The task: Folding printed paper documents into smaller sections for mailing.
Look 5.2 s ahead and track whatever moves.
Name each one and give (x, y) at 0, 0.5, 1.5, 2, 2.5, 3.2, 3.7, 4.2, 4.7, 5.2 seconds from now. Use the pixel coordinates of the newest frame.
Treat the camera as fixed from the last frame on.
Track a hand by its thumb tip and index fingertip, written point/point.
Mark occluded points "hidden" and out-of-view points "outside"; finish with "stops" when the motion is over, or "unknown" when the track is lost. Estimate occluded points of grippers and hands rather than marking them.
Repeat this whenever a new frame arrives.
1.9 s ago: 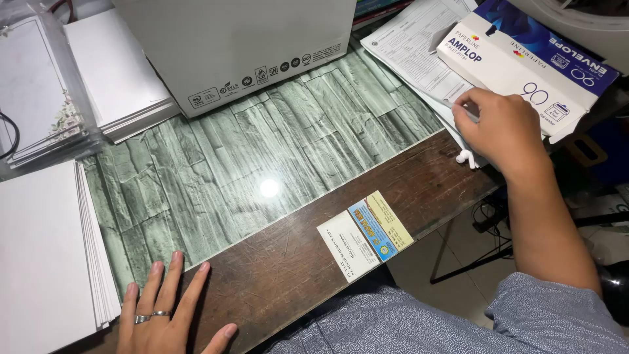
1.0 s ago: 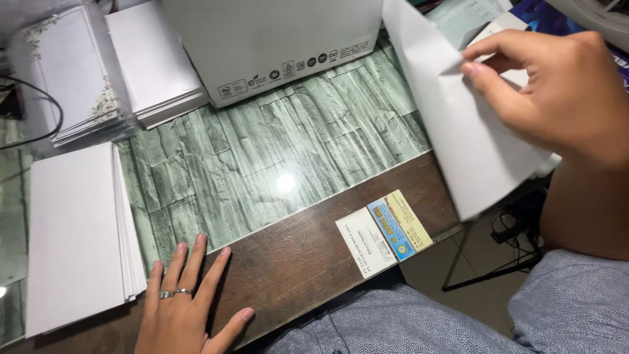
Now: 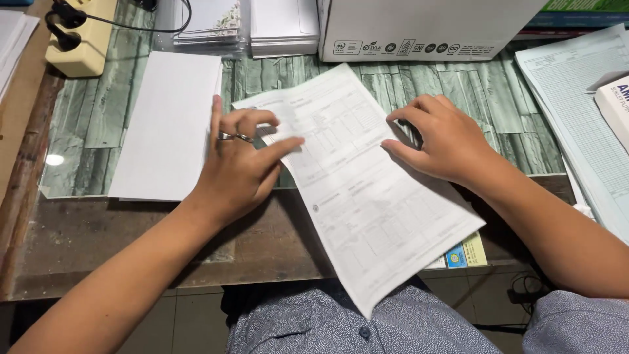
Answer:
white printed paper form: (356, 182) (336, 180) (322, 153) (307, 134) (324, 150) (338, 153) (339, 153) (302, 149) stops
left hand: (278, 157)/(293, 145) (269, 144)/(285, 127) (299, 162)/(295, 127) (277, 134)/(262, 106) (277, 144)/(268, 105) (324, 246)/(338, 214) (329, 255)/(353, 213) (320, 216)/(320, 194) (325, 210)/(335, 185) (324, 204)/(322, 194)
right hand: (389, 145)/(393, 120) (384, 152)/(388, 129) (387, 120)/(379, 112) (387, 166)/(369, 128) (386, 135)/(381, 130) (407, 98)/(399, 121) (410, 85)/(401, 95) (373, 155)/(356, 155) (369, 169)/(348, 159) (369, 187)/(346, 171)

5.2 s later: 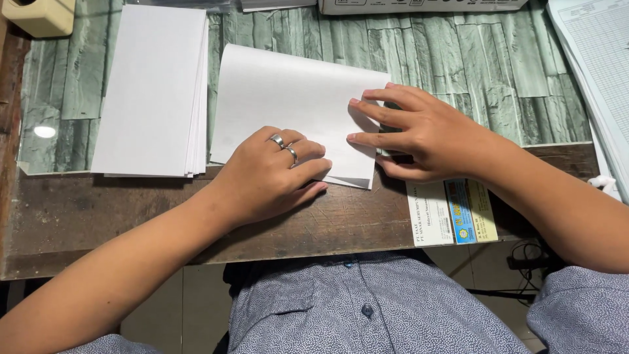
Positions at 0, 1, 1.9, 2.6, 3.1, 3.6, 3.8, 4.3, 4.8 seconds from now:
left hand: (326, 178)/(324, 167) (327, 177)/(319, 171) (327, 176)/(319, 170) (313, 158)/(305, 176) (310, 156)/(303, 179) (335, 174)/(308, 173) (337, 178)/(306, 173) (335, 171)/(307, 172) (325, 153)/(320, 173)
right hand: (376, 158)/(351, 141) (369, 178)/(355, 137) (368, 179)/(356, 138) (371, 182)/(356, 137) (369, 193)/(357, 143) (368, 158)/(361, 150) (372, 153)/(361, 150) (374, 184)/(357, 149) (377, 170)/(363, 148)

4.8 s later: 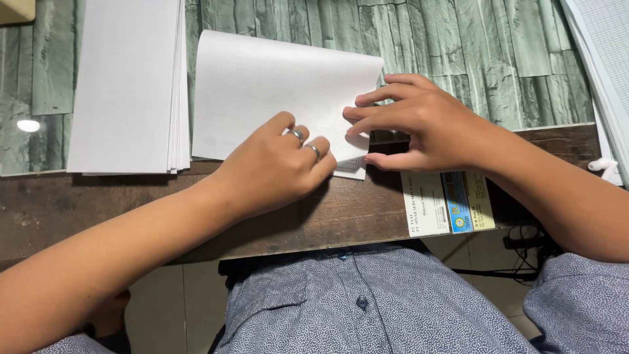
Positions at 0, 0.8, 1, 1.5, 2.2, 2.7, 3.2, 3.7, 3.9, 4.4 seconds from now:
white printed paper form: (285, 100) (288, 99) (286, 96) (281, 82) (290, 80) (296, 79) (294, 76) (294, 76) (297, 77) (367, 36)
left hand: (312, 143)/(308, 164) (342, 163)/(311, 166) (338, 142)/(328, 156) (345, 139)/(345, 132) (342, 128)/(348, 123) (347, 133)/(345, 125) (347, 133)/(345, 125) (348, 135)/(348, 128) (349, 136)/(349, 126) (286, 67)/(276, 58)
right hand: (368, 159)/(353, 137) (365, 117)/(368, 25) (366, 107)/(378, 18) (357, 135)/(357, 119) (360, 119)/(365, 116) (360, 117)/(365, 118) (359, 118)/(364, 118) (358, 119)/(364, 119) (359, 120)/(363, 119) outside

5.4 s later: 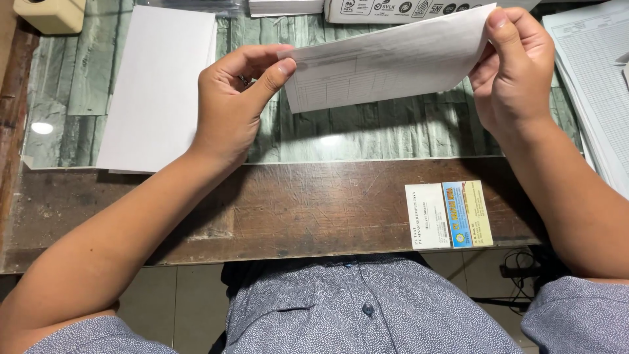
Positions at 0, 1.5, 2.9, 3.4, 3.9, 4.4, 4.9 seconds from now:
white printed paper form: (383, 67) (381, 62) (384, 63) (384, 64) (383, 75) (365, 123) (363, 124)
left hand: (290, 66)/(291, 52) (268, 44)/(267, 32) (272, 45)/(273, 30) (274, 43)/(274, 32) (275, 135)/(277, 125) (292, 175)/(298, 171) (308, 189)/(297, 175)
right hand: (497, 13)/(488, 29) (510, 14)/(503, 24) (518, 10)/(514, 17) (516, 9)/(512, 16) (503, 102)/(504, 97) (447, 168)/(440, 158) (447, 179)/(434, 155)

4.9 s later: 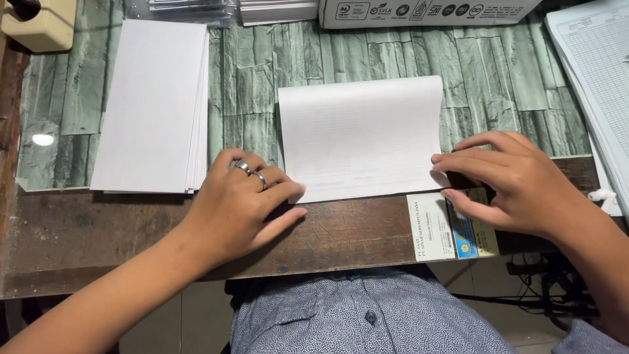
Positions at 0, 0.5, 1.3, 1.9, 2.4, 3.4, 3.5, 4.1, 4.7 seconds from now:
white printed paper form: (361, 140) (362, 140) (360, 143) (362, 141) (364, 141) (356, 136) (356, 139) (386, 165) (356, 98)
left hand: (306, 210)/(294, 196) (299, 206)/(301, 193) (378, 129)/(372, 77) (336, 138)/(311, 75) (342, 153)/(330, 101) (350, 142)/(343, 139) (346, 135)/(340, 138) (345, 127)/(356, 138) (350, 78)/(349, 75)
right hand: (450, 194)/(436, 170) (339, 196)/(332, 128) (366, 152)/(372, 92) (400, 135)/(412, 80) (402, 137)/(414, 79) (482, 118)/(421, 72) (451, 134)/(413, 70) (417, 109)/(422, 100) (417, 111)/(412, 108)

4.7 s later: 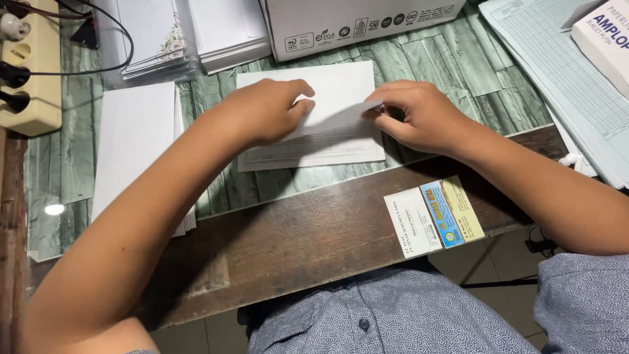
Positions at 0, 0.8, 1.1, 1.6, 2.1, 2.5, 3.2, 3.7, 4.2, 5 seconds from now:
white printed paper form: (314, 116) (373, 184) (377, 188) (378, 191) (377, 189) (380, 189) (379, 188) (393, 154) (418, 109) (426, 106)
left hand: (304, 100)/(305, 97) (352, 147)/(360, 132) (364, 141)/(384, 129) (363, 134)/(379, 139) (363, 135)/(383, 135) (365, 140)/(381, 137) (366, 135)/(376, 151) (366, 137)/(378, 139) (358, 110)/(357, 92) (362, 122)/(361, 93)
right hand: (372, 116)/(366, 115) (384, 105)/(382, 103) (380, 108)/(380, 102) (378, 115)/(373, 79) (381, 102)/(377, 101) (383, 102)/(378, 101) (384, 97)/(380, 101) (410, 58)/(410, 62) (450, 23)/(460, 34) (444, 93)/(449, 100)

